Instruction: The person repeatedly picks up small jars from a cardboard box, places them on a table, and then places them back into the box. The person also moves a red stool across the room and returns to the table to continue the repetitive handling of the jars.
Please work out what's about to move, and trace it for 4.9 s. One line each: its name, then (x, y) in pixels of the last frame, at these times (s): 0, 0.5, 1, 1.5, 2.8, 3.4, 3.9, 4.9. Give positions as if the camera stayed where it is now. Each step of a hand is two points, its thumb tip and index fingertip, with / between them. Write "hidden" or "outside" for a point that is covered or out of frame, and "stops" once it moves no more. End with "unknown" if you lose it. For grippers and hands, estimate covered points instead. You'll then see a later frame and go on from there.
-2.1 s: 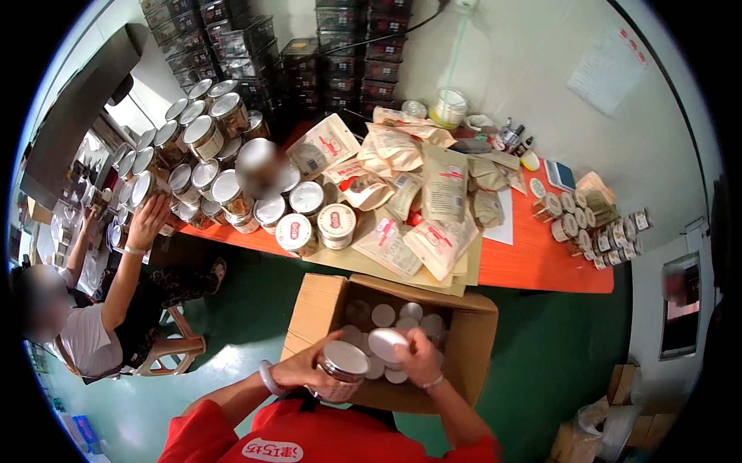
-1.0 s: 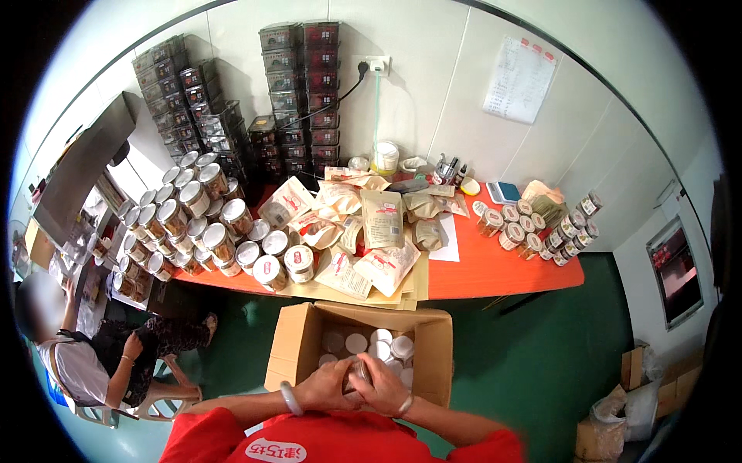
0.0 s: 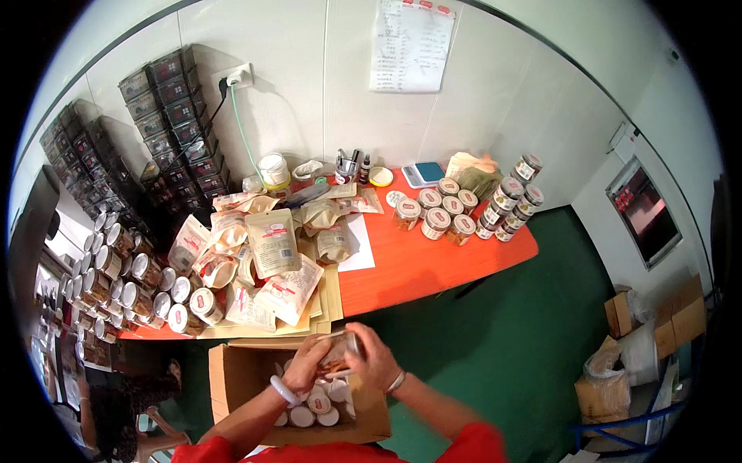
clear jar with silver top: (339, 352) (416, 245) (419, 232) stops
clear jar with silver top: (137, 300) (137, 300) (137, 300) (137, 296) (258, 451) (265, 456) (286, 397) (433, 261)
round plastic lid with red logo: (354, 346) (417, 241) (420, 228) stops
round plastic lid with red logo: hidden hidden hidden (310, 362) (231, 432) (242, 448) (278, 397) (434, 257)
left hand: (326, 344)/(333, 340) (303, 381)/(294, 370) (203, 373)/(190, 367) (151, 294)/(122, 291) (267, 458)/(264, 398) (268, 461)/(298, 450) (303, 410)/(285, 378) (275, 392)/(260, 371)
right hand: (348, 353)/(352, 325) (402, 259)/(413, 240) (401, 281)/(402, 266) (333, 380)/(334, 369) (273, 461)/(256, 428) (292, 459)/(265, 425) (284, 372)/(291, 364) (424, 275)/(430, 270)

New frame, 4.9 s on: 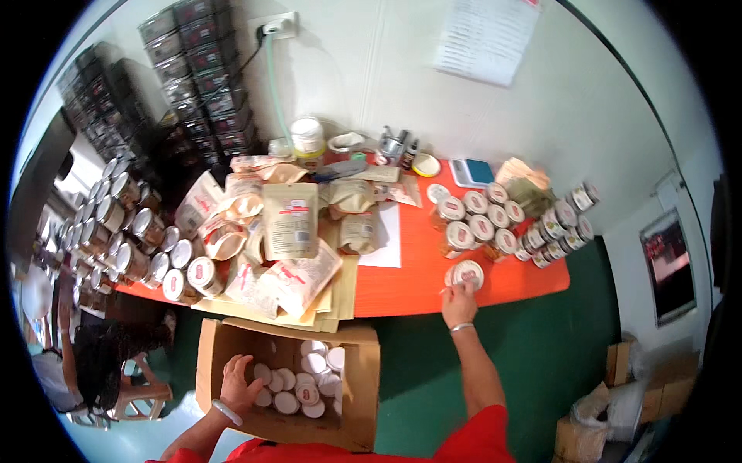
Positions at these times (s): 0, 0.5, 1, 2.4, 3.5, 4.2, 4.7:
clear jar with silver top: (465, 277) (487, 259) stops
clear jar with silver top: hidden (76, 245) (94, 233) (218, 450) outside (376, 359) (462, 269)
round plastic lid with red logo: (468, 274) (491, 256) stops
round plastic lid with red logo: hidden hidden hidden (222, 437) outside (386, 354) (466, 267)
left hand: (261, 382)/(251, 357) (167, 337)/(151, 322) (112, 226)/(89, 235) (228, 431)/(263, 421) outside (330, 405)/(328, 366) (234, 388)/(223, 366)
right hand: (451, 287)/(458, 284) (464, 292)/(470, 283) (332, 379)/(335, 371) (246, 448)/(235, 412) outside (371, 352)/(380, 328) (431, 300)/(437, 296)

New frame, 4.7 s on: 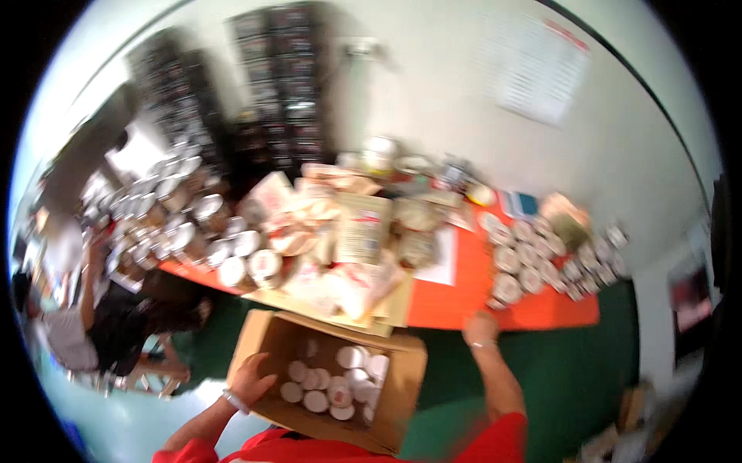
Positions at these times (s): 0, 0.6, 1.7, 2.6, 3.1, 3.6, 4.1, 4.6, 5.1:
clear jar with silver top: (188, 243) (190, 241) (248, 419) (281, 449) (297, 423) (314, 424) (356, 407) (343, 446) (359, 386)
round plastic lid with red logo: hidden hidden (333, 354) (281, 451) (310, 418) (331, 419) (364, 400) (367, 443) (366, 382)
left hand: (276, 377)/(268, 355) (201, 249)/(170, 231) (233, 435)/(272, 405) (267, 443)/(301, 439) (295, 443)/(313, 411) (308, 436)/(330, 415) (345, 425)/(360, 385) (329, 437)/(364, 429) (348, 405)/(357, 364)
right hand: (472, 319)/(478, 315) (413, 353)/(415, 345) (329, 359)/(337, 351) outside/(274, 422) (314, 433)/(312, 397) (327, 437)/(329, 386) (368, 380)/(359, 381) (360, 462)/(356, 416) (362, 361)/(362, 358)

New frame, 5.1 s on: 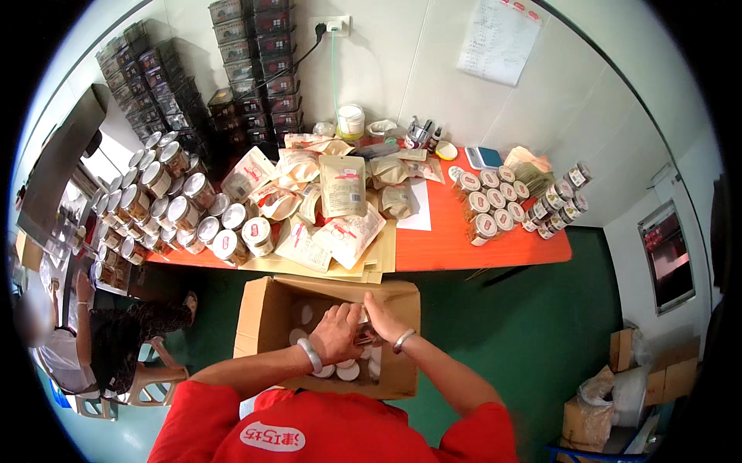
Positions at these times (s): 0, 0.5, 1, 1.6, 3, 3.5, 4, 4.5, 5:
clear jar with silver top: (365, 328) (373, 325) (443, 234) (449, 197) stops
clear jar with silver top: hidden hidden hidden hidden (198, 228) (206, 217) (209, 317) (251, 363) (292, 361)
round plastic lid with red logo: (371, 322) (384, 319) (445, 229) (453, 192) stops
round plastic lid with red logo: hidden hidden hidden hidden hidden hidden hidden (346, 320) (300, 317)
left hand: (359, 349)/(360, 305) (381, 351)/(379, 315) (346, 333)/(333, 302) (260, 344)/(241, 323) (213, 253)/(196, 223) (223, 227)/(199, 211) (210, 349)/(214, 300) (240, 386)/(274, 360) (285, 371)/(308, 345)
right hand: (364, 303)/(362, 303) (381, 326)/(376, 300) (430, 236)/(439, 218) (434, 241)/(438, 227) (397, 324)/(402, 319) (394, 351)/(399, 348) (355, 332)/(363, 322) (342, 325)/(356, 309) (320, 325)/(311, 306)

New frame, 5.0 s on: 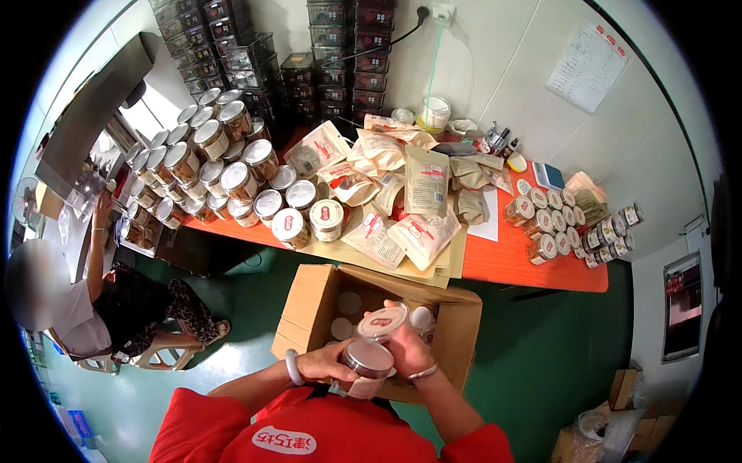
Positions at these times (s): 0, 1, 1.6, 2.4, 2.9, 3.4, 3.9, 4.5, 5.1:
clear jar with silver top: (365, 368) (348, 392) (362, 369) (514, 264) (524, 235) stops
clear jar with silver top: hidden hidden hidden hidden hidden (264, 190) (264, 190) (263, 183) (258, 273)
round plastic lid with red logo: (381, 322) (358, 385) (375, 370) (516, 259) (529, 231) stops
left hand: (356, 378)/(374, 348) (350, 415)/(357, 379) (349, 390)/(370, 352) (389, 355)/(384, 314) (282, 310)/(258, 284) (279, 273)/(260, 257) (306, 239)/(277, 223) (282, 196)/(245, 172) (247, 301)/(246, 244)
right hand: (400, 331)/(386, 307) (352, 399)/(349, 358) (363, 384)/(370, 327) (500, 264)/(517, 247) (505, 268)/(513, 255) (434, 318)/(437, 313) (372, 349)/(378, 327) (370, 337)/(376, 321) (344, 327)/(349, 318)

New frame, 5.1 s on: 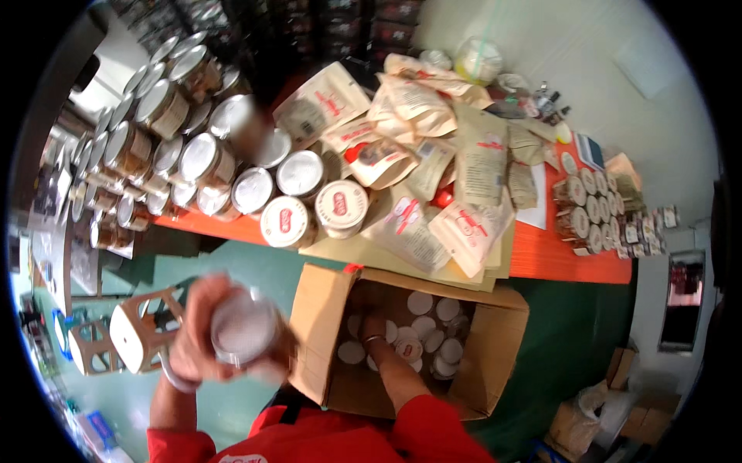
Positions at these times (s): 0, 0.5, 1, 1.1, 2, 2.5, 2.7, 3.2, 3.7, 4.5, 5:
clear jar with silver top: (249, 331) (322, 444) outside outside outside outside outside (327, 441) (409, 419) (563, 256) (572, 249)
round plastic lid with red logo: hidden (381, 401) outside outside outside outside outside outside (437, 417) (565, 252) (578, 248)
left hand: (243, 368)/(223, 278) (304, 455)/(338, 378) outside/(379, 409) outside/(379, 408) outside/(370, 458) (307, 452)/(356, 443) (281, 438)/(343, 458) (351, 443)/(354, 403) (402, 405)/(397, 369) (385, 357)/(366, 335) (237, 239)/(200, 228)
right hand: (359, 319)/(364, 307) (385, 407)/(389, 386) outside/(361, 455) outside outside outside outside (330, 416)/(321, 395) (438, 414)/(443, 389) (549, 258)/(562, 248) (540, 278)/(544, 269)

